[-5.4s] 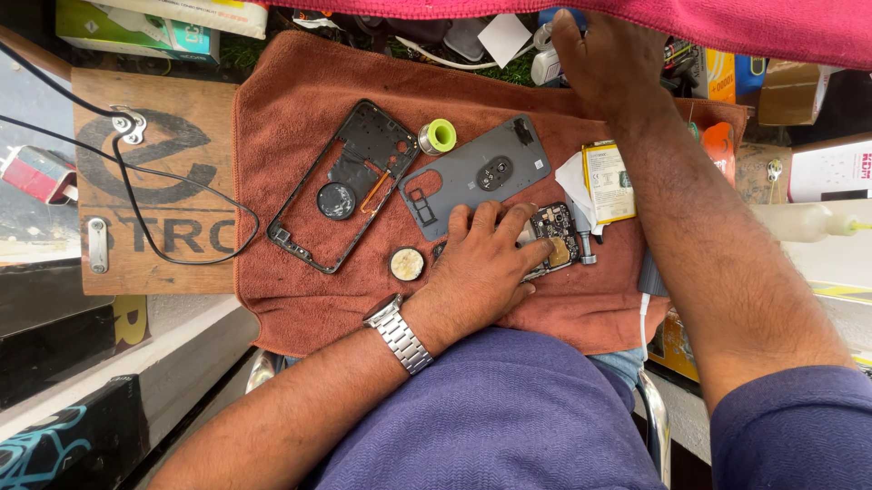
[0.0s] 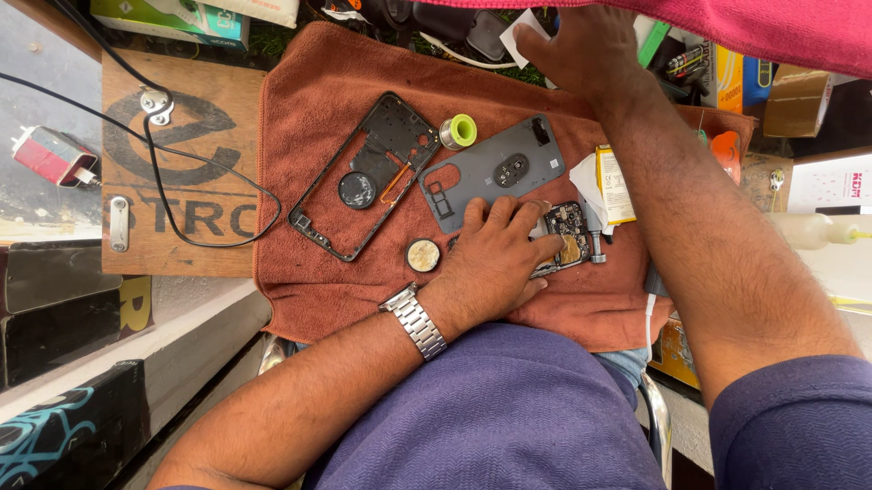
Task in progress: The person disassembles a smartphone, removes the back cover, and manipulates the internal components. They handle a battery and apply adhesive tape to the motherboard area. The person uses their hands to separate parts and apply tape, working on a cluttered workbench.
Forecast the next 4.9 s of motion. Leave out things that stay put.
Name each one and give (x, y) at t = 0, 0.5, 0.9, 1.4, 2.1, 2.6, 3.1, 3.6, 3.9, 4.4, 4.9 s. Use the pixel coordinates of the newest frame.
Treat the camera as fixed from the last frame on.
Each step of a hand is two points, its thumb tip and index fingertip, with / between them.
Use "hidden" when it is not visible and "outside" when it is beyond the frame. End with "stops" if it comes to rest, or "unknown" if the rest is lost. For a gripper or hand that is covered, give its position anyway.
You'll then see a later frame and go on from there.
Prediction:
brown packing tape roll: (798, 101) (798, 101) (798, 101) (798, 101) (822, 92) (724, 228) (642, 294) (642, 304) (670, 324) (670, 311) (653, 274)
left hand: (541, 286)/(558, 244) (539, 286)/(559, 242) (540, 286)/(558, 244) (536, 284)/(554, 245) (544, 285)/(562, 244) (577, 300)/(593, 225) (548, 245)/(570, 220) (546, 262)/(574, 215) (575, 337)/(584, 281) (560, 281)/(571, 274) (579, 278)/(579, 256)

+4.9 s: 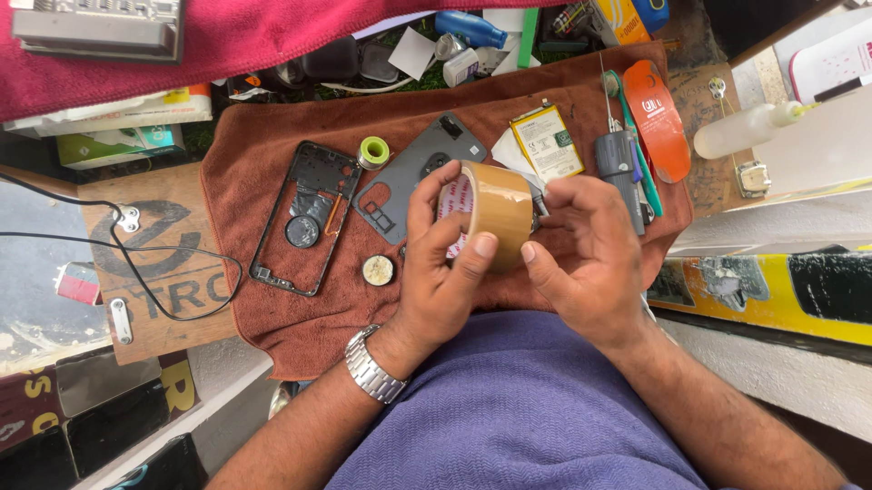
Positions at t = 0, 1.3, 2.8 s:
brown packing tape roll: (485, 218) (471, 238) (460, 239)
left hand: (490, 244)/(499, 225) (532, 284)/(509, 263) (511, 272)/(494, 251)
right hand: (525, 249)/(550, 189) (504, 215)/(509, 195) (539, 248)/(549, 238)

